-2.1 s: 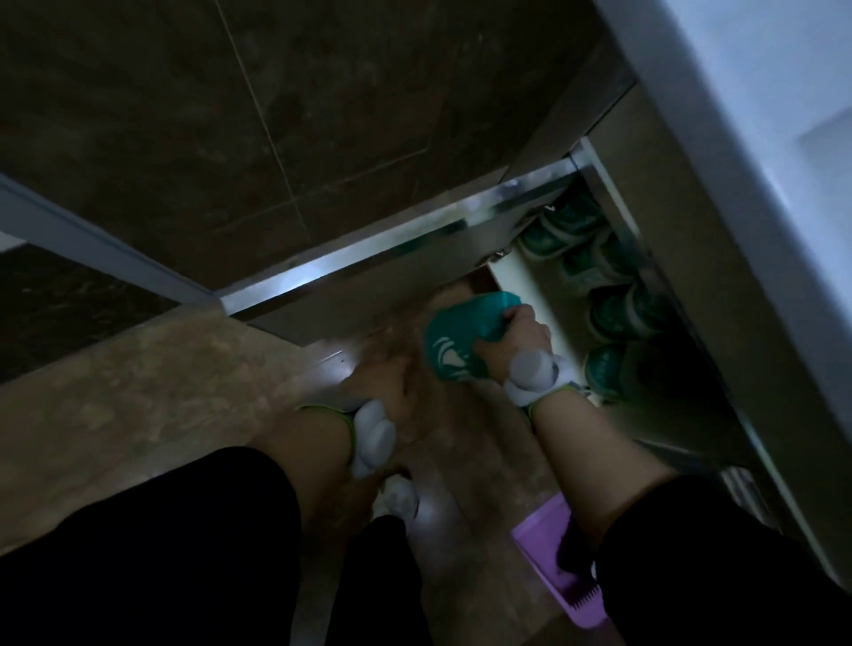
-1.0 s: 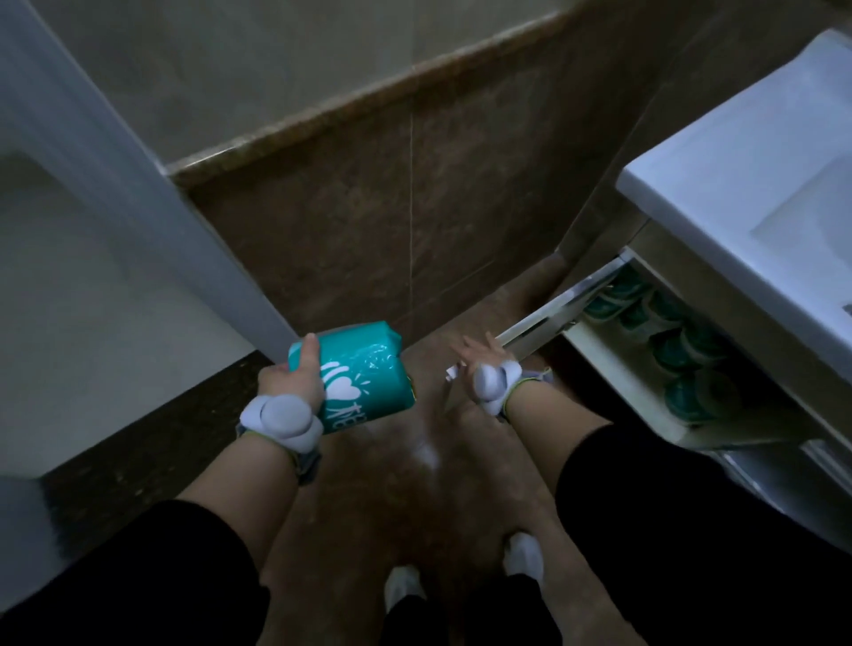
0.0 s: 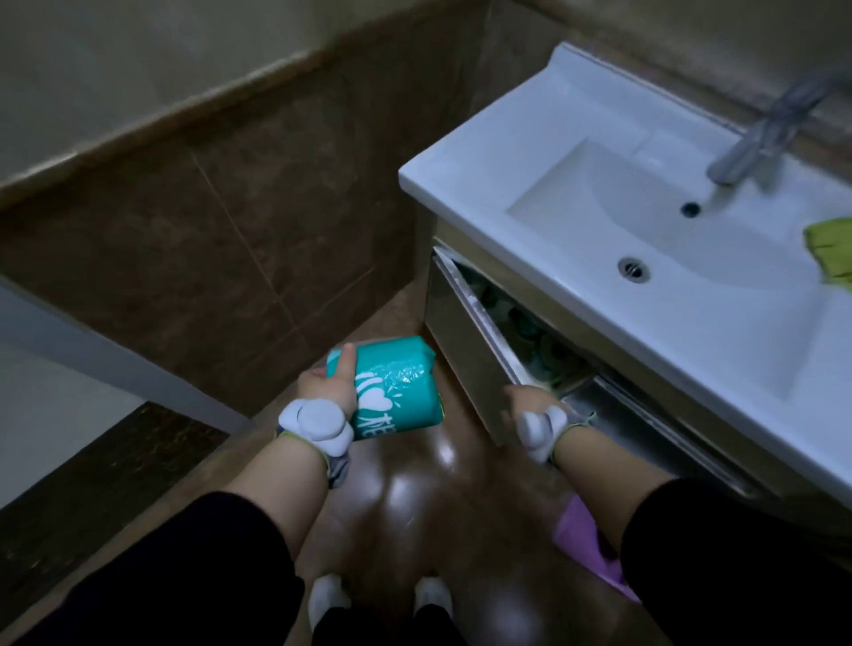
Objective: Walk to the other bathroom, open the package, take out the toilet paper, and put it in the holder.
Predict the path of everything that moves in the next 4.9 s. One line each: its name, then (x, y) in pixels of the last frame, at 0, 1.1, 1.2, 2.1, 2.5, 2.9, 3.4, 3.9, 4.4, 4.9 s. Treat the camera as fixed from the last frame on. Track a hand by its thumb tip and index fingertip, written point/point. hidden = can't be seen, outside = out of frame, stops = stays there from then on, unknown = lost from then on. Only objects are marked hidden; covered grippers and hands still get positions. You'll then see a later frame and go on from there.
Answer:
green plastic toilet paper package: (389, 388) outside outside outside outside outside outside outside outside outside
right hand: (502, 409)/(499, 402) outside outside outside outside outside outside outside outside outside

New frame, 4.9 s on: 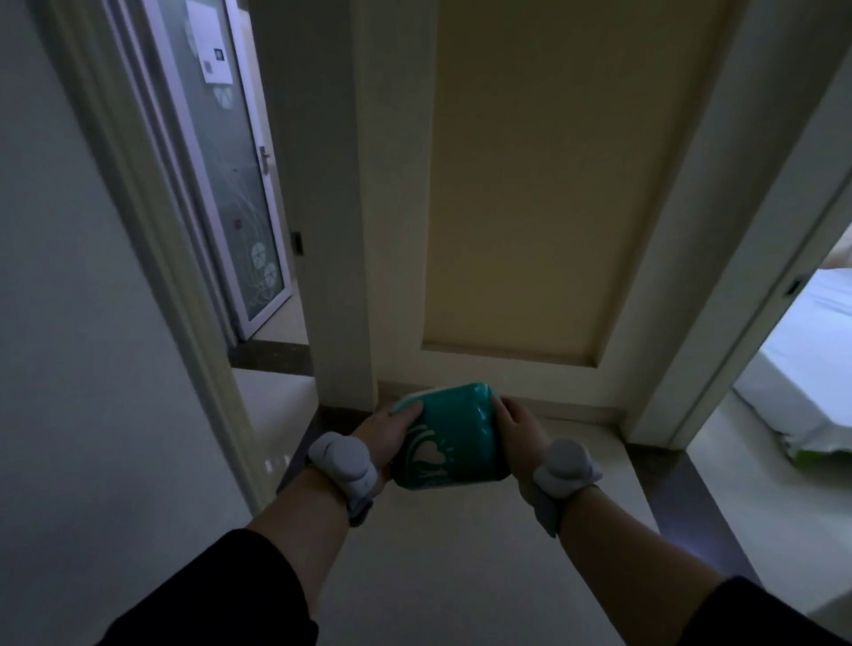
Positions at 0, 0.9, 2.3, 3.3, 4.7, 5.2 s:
green plastic toilet paper package: (450, 436) (341, 274) (175, 223) (260, 179) (391, 103) (422, 106)
left hand: (418, 402)/(424, 418) (323, 255)/(325, 277) (157, 210)/(166, 220) (251, 172)/(254, 180) (388, 91)/(394, 102) (417, 92)/(427, 105)
right hand: (487, 398)/(478, 403) (354, 250)/(355, 256) (181, 205)/(186, 216) (269, 167)/(274, 174) (395, 101)/(396, 100) (427, 101)/(430, 103)

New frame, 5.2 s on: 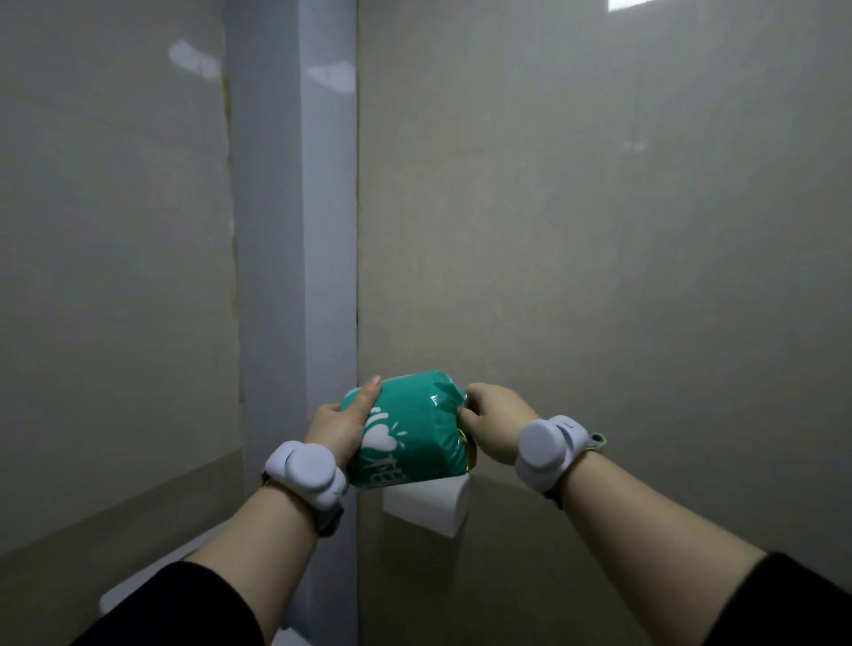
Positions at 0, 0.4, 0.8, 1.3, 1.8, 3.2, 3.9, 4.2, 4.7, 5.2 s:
green plastic toilet paper package: (409, 430) (443, 393) (457, 372) (428, 391) (409, 390) (427, 371) (401, 374) (402, 377) (398, 377) (403, 384)
left hand: (385, 377)/(381, 410) (419, 356)/(407, 385) (433, 344)/(421, 370) (394, 366)/(403, 383) (374, 373)/(392, 384) (430, 356)/(419, 362) (376, 356)/(405, 369) (377, 358)/(406, 371) (363, 356)/(394, 366) (360, 360)/(392, 368)
right hand: (455, 403)/(457, 409) (501, 356)/(496, 369) (490, 366)/(492, 364) (455, 378)/(453, 369) (462, 365)/(465, 365) (435, 381)/(446, 353) (446, 394)/(449, 393) (446, 390)/(444, 384) (451, 390)/(451, 380) (456, 395)/(459, 369)

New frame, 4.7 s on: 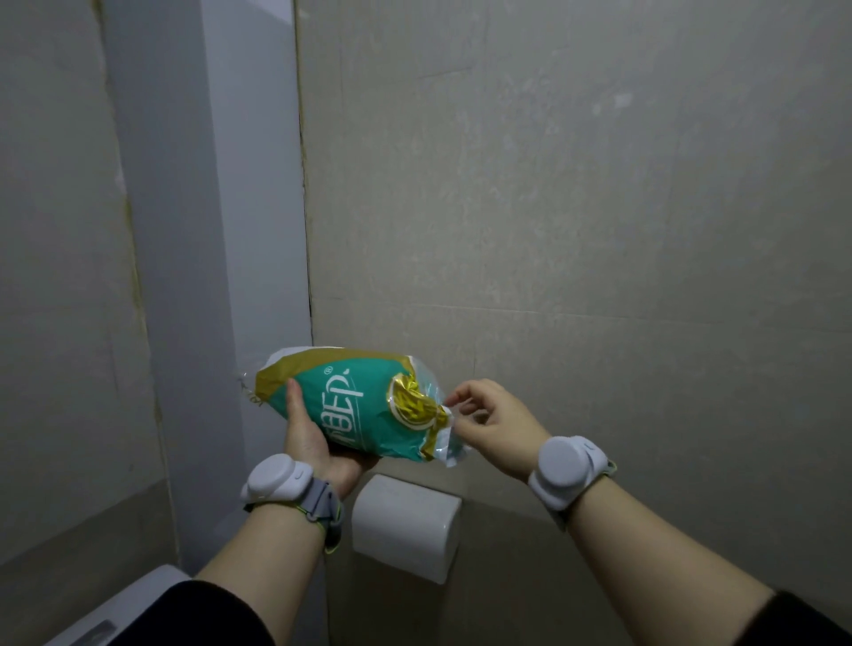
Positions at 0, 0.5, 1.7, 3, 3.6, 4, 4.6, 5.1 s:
green plastic toilet paper package: (357, 404) (366, 414) (369, 430) (402, 468) (409, 502) (427, 501) (487, 529) (488, 578)
white toilet paper roll: hidden hidden hidden (410, 441) (429, 446) (444, 446) (498, 479) (481, 521)
left hand: (299, 373)/(353, 381) (292, 379)/(349, 385) (295, 391)/(349, 401) (382, 426)/(412, 444) (375, 476)/(375, 476) (412, 410)/(433, 449) (454, 502)/(453, 503) (450, 507)/(467, 522)
right hand: (444, 423)/(443, 408) (452, 431)/(455, 388) (499, 401)/(501, 411) (451, 412)/(442, 398) (429, 444)/(431, 430) (443, 442)/(445, 417) (542, 471)/(485, 483) (509, 493)/(498, 467)

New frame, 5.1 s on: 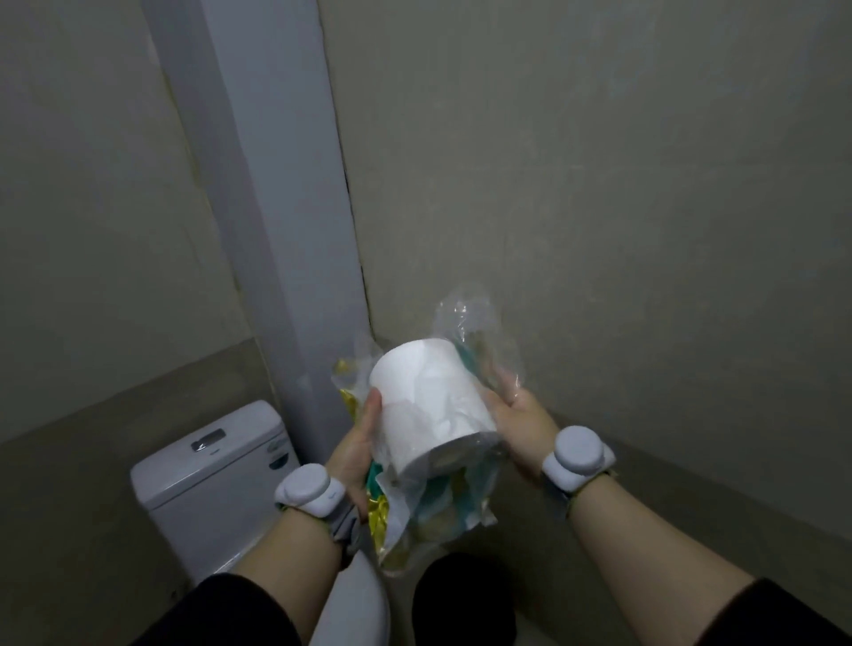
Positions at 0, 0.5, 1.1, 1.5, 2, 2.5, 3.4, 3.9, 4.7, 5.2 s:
green plastic toilet paper package: (426, 459) (418, 474) (381, 413) (376, 417) (363, 435) (371, 418) (411, 483) (437, 556) (442, 617) (453, 609)
white toilet paper roll: (433, 406) (417, 408) (426, 353) (419, 349) (395, 342) (362, 357) (383, 437) (384, 524) (398, 557) (392, 521)
left hand: (384, 387)/(426, 405) (366, 392)/(404, 401) (379, 381)/(372, 374) (394, 409)/(399, 389) (390, 380)/(382, 370) (362, 376)/(377, 380) (385, 460)/(415, 485) (380, 530)/(372, 539) (391, 565)/(386, 573) (378, 525)/(374, 523)
right hand: (471, 384)/(472, 355) (441, 406)/(435, 372) (436, 368)/(447, 341) (418, 365)/(419, 362) (396, 366)/(405, 350) (382, 387)/(412, 345) (411, 496)/(410, 484) (448, 556)/(452, 553) (444, 601)/(452, 589) (419, 499)/(417, 505)

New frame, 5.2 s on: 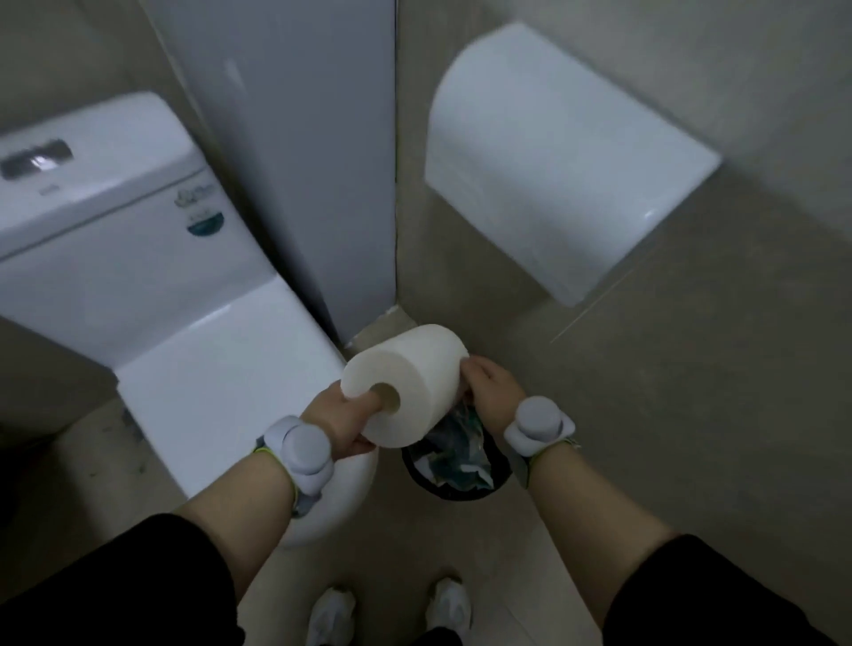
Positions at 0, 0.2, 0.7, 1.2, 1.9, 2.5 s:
white toilet paper roll: (405, 385) (399, 341) (736, 77) outside (547, 143) hidden
white toilet paper holder cover: (552, 160) (552, 160) (552, 160) (556, 134) (477, 236) (563, 119)
left hand: (380, 393)/(372, 384) (346, 344)/(353, 328) (503, 147)/(509, 167) (606, 190)/(590, 123) (456, 232)/(398, 170) (554, 160)/(515, 85)
right hand: (458, 358)/(448, 359) (468, 323)/(452, 330) (824, 132)/(777, 133) outside (559, 142)/(556, 200) (688, 39)/(659, 8)

